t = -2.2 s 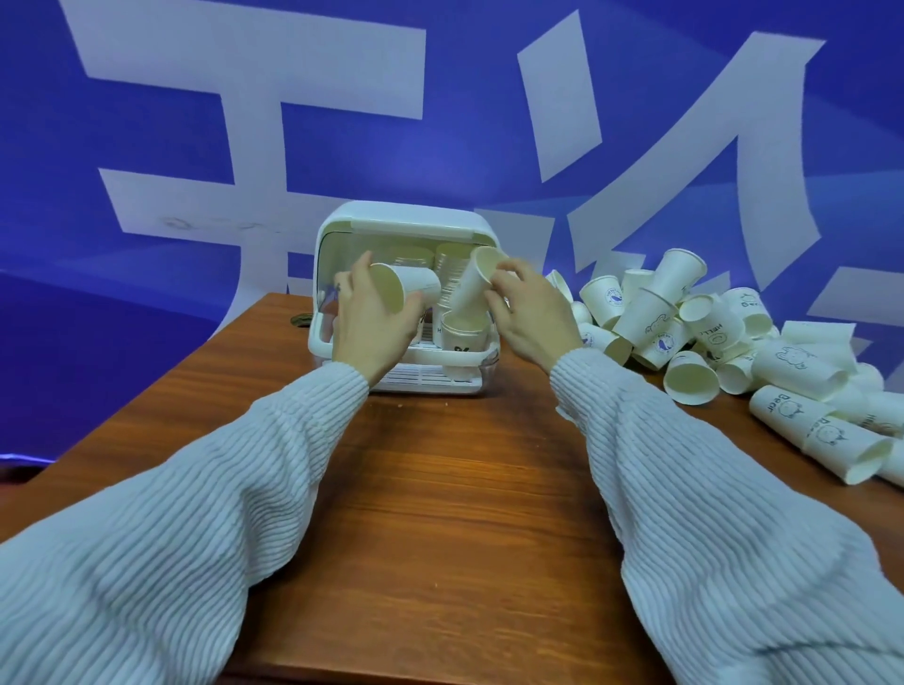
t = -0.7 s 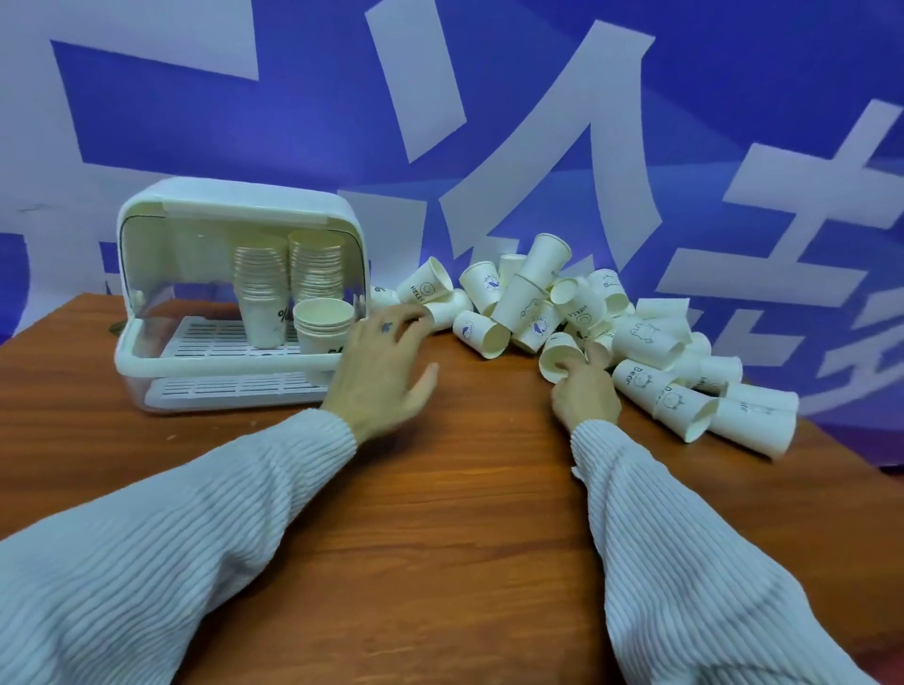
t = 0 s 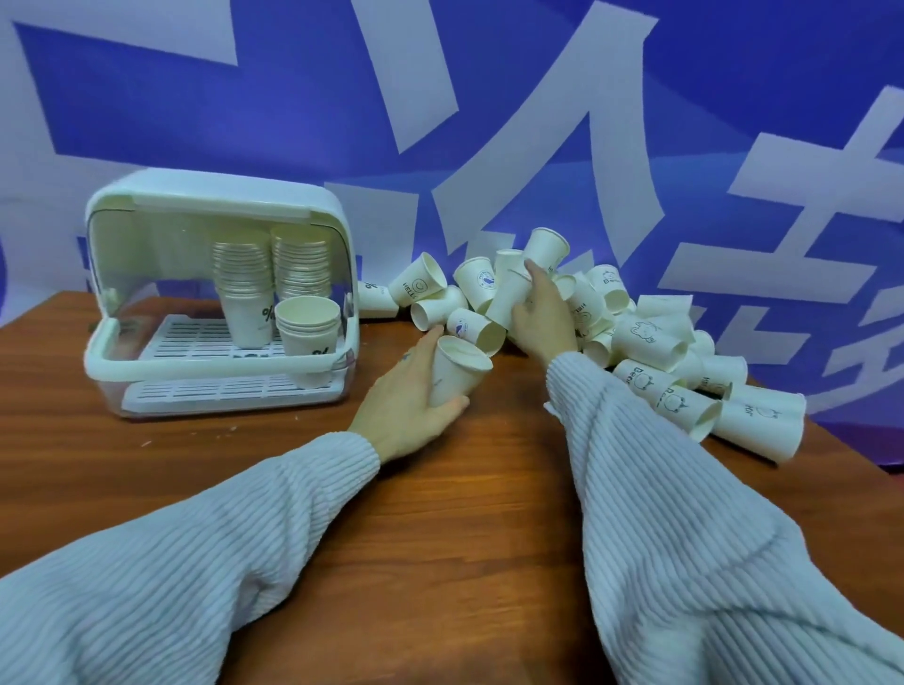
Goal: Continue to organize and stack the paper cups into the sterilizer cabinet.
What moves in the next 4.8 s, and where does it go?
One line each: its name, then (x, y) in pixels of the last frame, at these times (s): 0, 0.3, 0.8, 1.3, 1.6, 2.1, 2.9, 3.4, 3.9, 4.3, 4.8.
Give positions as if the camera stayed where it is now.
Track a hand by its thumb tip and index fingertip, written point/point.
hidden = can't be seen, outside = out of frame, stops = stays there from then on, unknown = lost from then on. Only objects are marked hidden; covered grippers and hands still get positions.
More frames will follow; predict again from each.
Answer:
white paper cup: (458, 370) (413, 343) (215, 298) (281, 260) (300, 312) (270, 309) hidden hidden hidden hidden hidden
white paper cup: (510, 297) (506, 277) (306, 297) hidden hidden hidden hidden hidden hidden hidden hidden
white paper cup: (544, 251) (544, 251) (544, 251) (544, 251) (544, 251) (502, 369) (259, 296) (189, 267) (243, 236) (294, 247) (314, 300)
paper cup with blue logo: (476, 331) (476, 331) (476, 331) (476, 331) (476, 331) (476, 331) (404, 290) (276, 279) (290, 293) hidden hidden
paper cup with blue logo: (476, 281) (476, 281) (476, 281) (476, 281) (476, 281) (476, 281) (476, 281) (476, 281) (476, 281) (476, 281) (478, 326)
left hand: (469, 395)/(443, 319) (432, 374)/(395, 292) (271, 320)/(196, 274) (301, 270)/(276, 208) (337, 314)/(305, 306) (441, 401)/(438, 333) (280, 303)/(227, 265) (223, 277)/(150, 245) (267, 253)/(211, 208) (308, 265)/(266, 211) (324, 304)/(296, 273)
right hand: (523, 307)/(526, 264) (528, 284)/(520, 285) (323, 296)/(309, 294) (338, 329)/(327, 321) (425, 319)/(420, 305) (519, 357)/(494, 355) (428, 297)/(433, 279) (295, 285)/(281, 276) (321, 287)/(306, 267) (393, 310)/(385, 295) (484, 325)/(488, 305)

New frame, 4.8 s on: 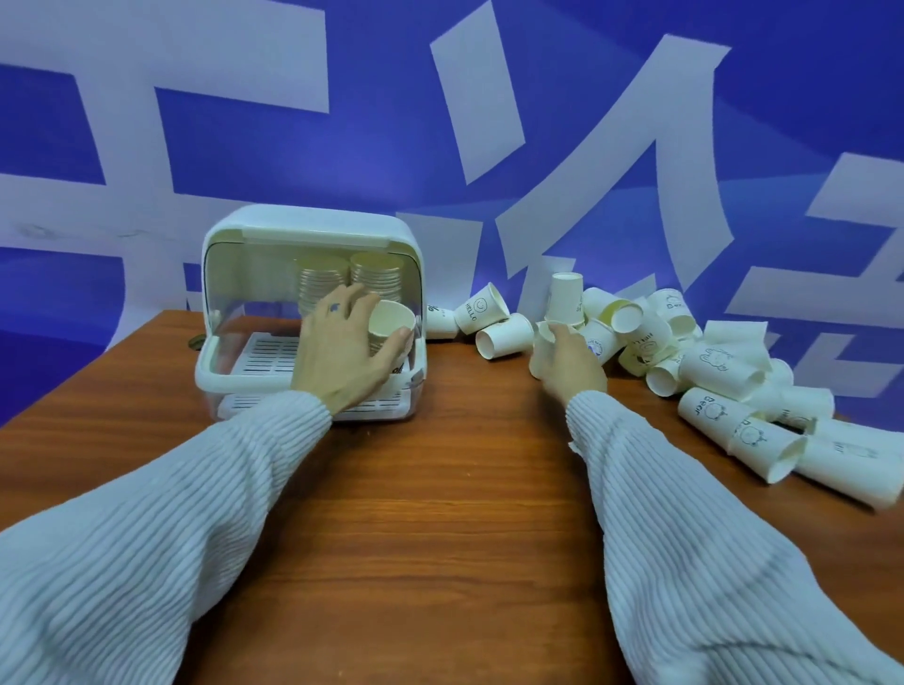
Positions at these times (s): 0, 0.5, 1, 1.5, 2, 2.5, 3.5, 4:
paper cup with blue logo: (548, 350) (506, 393) (550, 437) (542, 450) (515, 450) (326, 367) (306, 272) (377, 279)
paper cup with bear print: (767, 448) (767, 448) (765, 442) (738, 436) (622, 410) (392, 282) (375, 315) hidden
left hand: (401, 327)/(375, 297) (520, 404)/(493, 339) (557, 451)/(543, 376) (554, 462)/(533, 381) (535, 455)/(496, 374) (375, 359)/(298, 302) (351, 283)/(295, 258) (394, 296)/(363, 243)
right hand: (547, 348)/(550, 329) (547, 342)/(541, 345) (768, 437)/(788, 433) (766, 437)/(777, 433) (651, 418)/(663, 402) (422, 288)/(417, 283) (404, 323)/(407, 298) (449, 354)/(453, 333)

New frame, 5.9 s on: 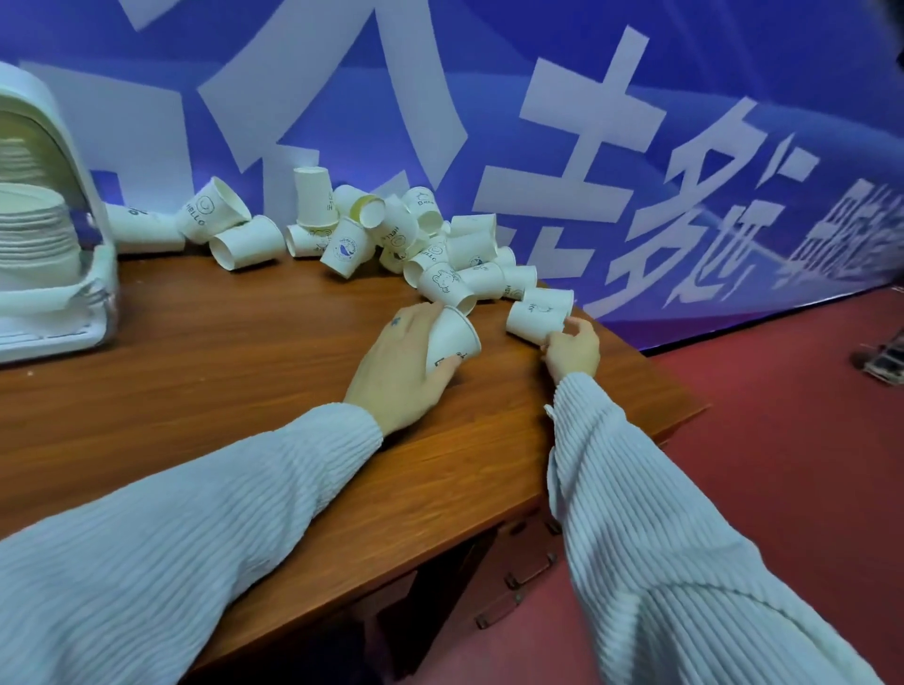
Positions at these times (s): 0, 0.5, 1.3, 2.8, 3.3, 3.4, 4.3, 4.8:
paper cup with bear print: (452, 339) (415, 307) outside outside (3, 190) (3, 190) (3, 190) hidden
white printed paper cup: (534, 323) (475, 290) outside hidden hidden hidden hidden hidden
smiley HELLO paper cup: (212, 210) (212, 210) hidden (201, 207) (150, 308) (155, 321) (161, 328) outside
white paper cup: (247, 243) (247, 243) (247, 243) (247, 243) (247, 243) (294, 296) (294, 274) (12, 153)
left hand: (457, 356)/(436, 302) (424, 324)/(399, 263) outside (71, 229)/(42, 172) (170, 311)/(115, 228) (171, 330)/(121, 254) (183, 336)/(128, 260) outside
right hand: (551, 335)/(555, 319) (503, 305)/(499, 295) outside (214, 226)/(203, 215) (191, 283)/(169, 276) (264, 274)/(257, 251) (300, 271)/(299, 268) (7, 148)/outside

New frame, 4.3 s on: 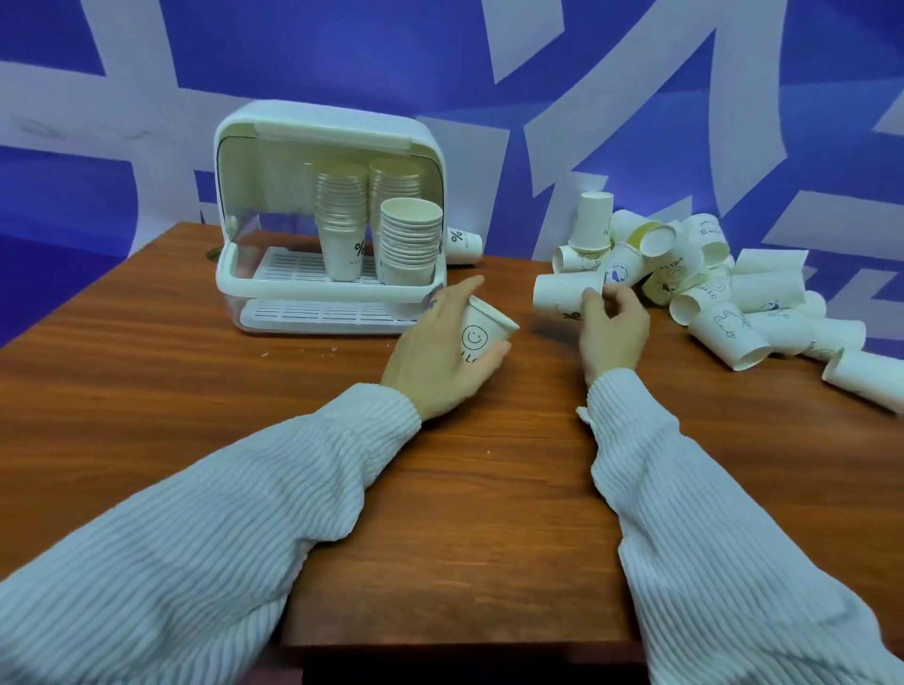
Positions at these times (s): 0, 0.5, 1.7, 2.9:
smiley HELLO paper cup: (483, 331) (389, 255) (396, 136) (425, 211)
white paper cup: (568, 294) (417, 187) (418, 211) hidden
left hand: (504, 342)/(478, 273) (416, 249)/(351, 193) (420, 142)/(376, 114) (443, 225)/(413, 195)
right hand: (591, 295)/(587, 292) (430, 185)/(416, 193) (413, 258)/(431, 216) (408, 282)/(440, 235)

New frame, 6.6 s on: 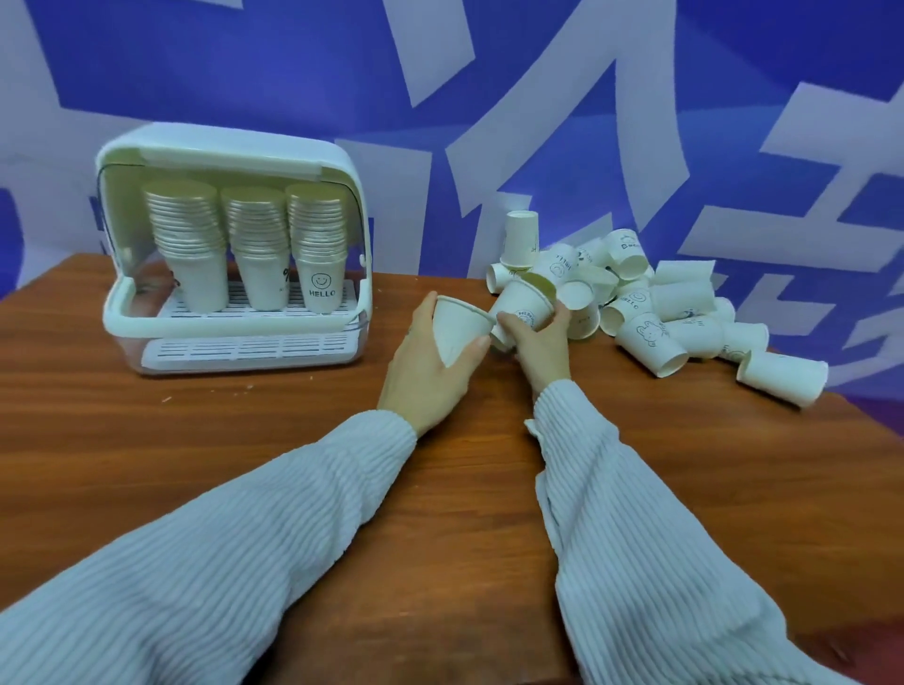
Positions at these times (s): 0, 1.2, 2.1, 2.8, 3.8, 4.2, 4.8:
paper cup with percent sign: (459, 328) (207, 258) (325, 288) (325, 288) (325, 288) hidden hidden
paper cup with blue logo: (520, 308) (309, 305) hidden hidden hidden hidden hidden
smiley paper cup: hidden (583, 365) (565, 382) (447, 330) (432, 314) (254, 263) (240, 209)
smiley HELLO paper cup: hidden (542, 307) (542, 307) (542, 307) (479, 323) (347, 241) (323, 285)
left hand: (484, 334)/(430, 286) (263, 272)/(150, 221) (449, 331)/(444, 288) (487, 348)/(444, 311) (462, 341)/(430, 300) (297, 270)/(254, 252) (285, 227)/(210, 177)
right hand: (496, 314)/(542, 299) (336, 276)/(332, 266) (547, 404)/(569, 343) (487, 307)/(471, 292) (475, 334)/(480, 291) (372, 228)/(367, 233) (353, 293)/(336, 255)

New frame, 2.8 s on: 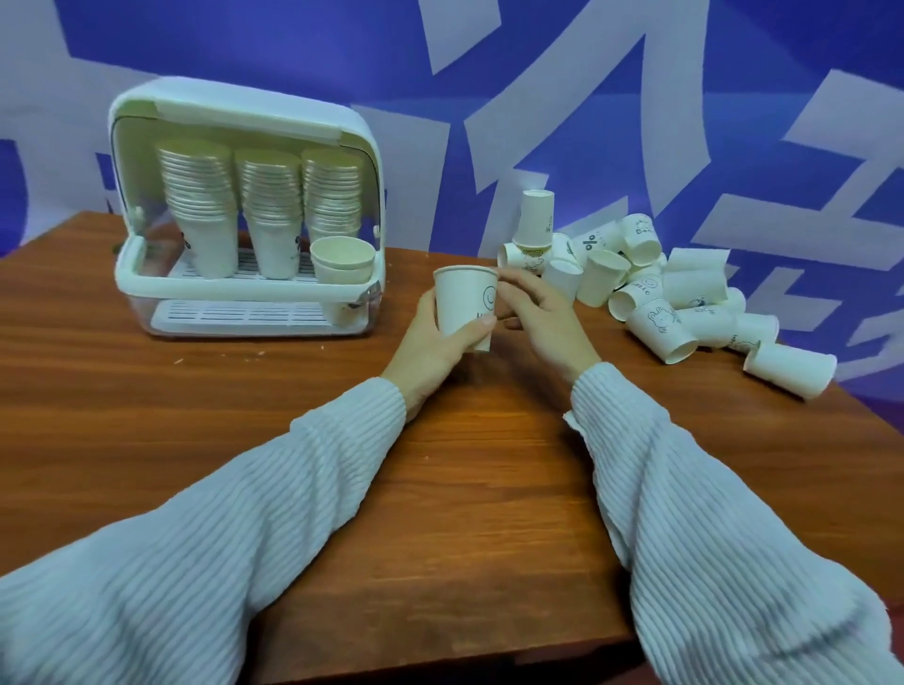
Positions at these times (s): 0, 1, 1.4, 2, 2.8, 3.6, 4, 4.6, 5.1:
white printed paper cup: (790, 370) (790, 370) (790, 370) (790, 370) (790, 370) (790, 370) (787, 374) (784, 379) (632, 321)
smiley paper cup: (465, 304) (451, 286) (275, 224) (260, 169) (343, 250) stops
smiley HELLO paper cup: (559, 281) (494, 299) (366, 209) (338, 254) hidden hidden hidden hidden hidden
paper cup with line drawing: (661, 331) (661, 331) (661, 331) (661, 331) (661, 331) (613, 329) (660, 353) (731, 390) (570, 310)
left hand: (503, 324)/(458, 287) (478, 316)/(447, 273) (317, 234)/(272, 214) (304, 190)/(228, 134) (513, 288)/(494, 253) (668, 321)/(593, 307) unknown
right hand: (503, 284)/(487, 268) (491, 310)/(497, 267) (392, 196)/(386, 201) (368, 264)/(351, 224) (579, 320)/(584, 293) (661, 355)/(649, 356) unknown

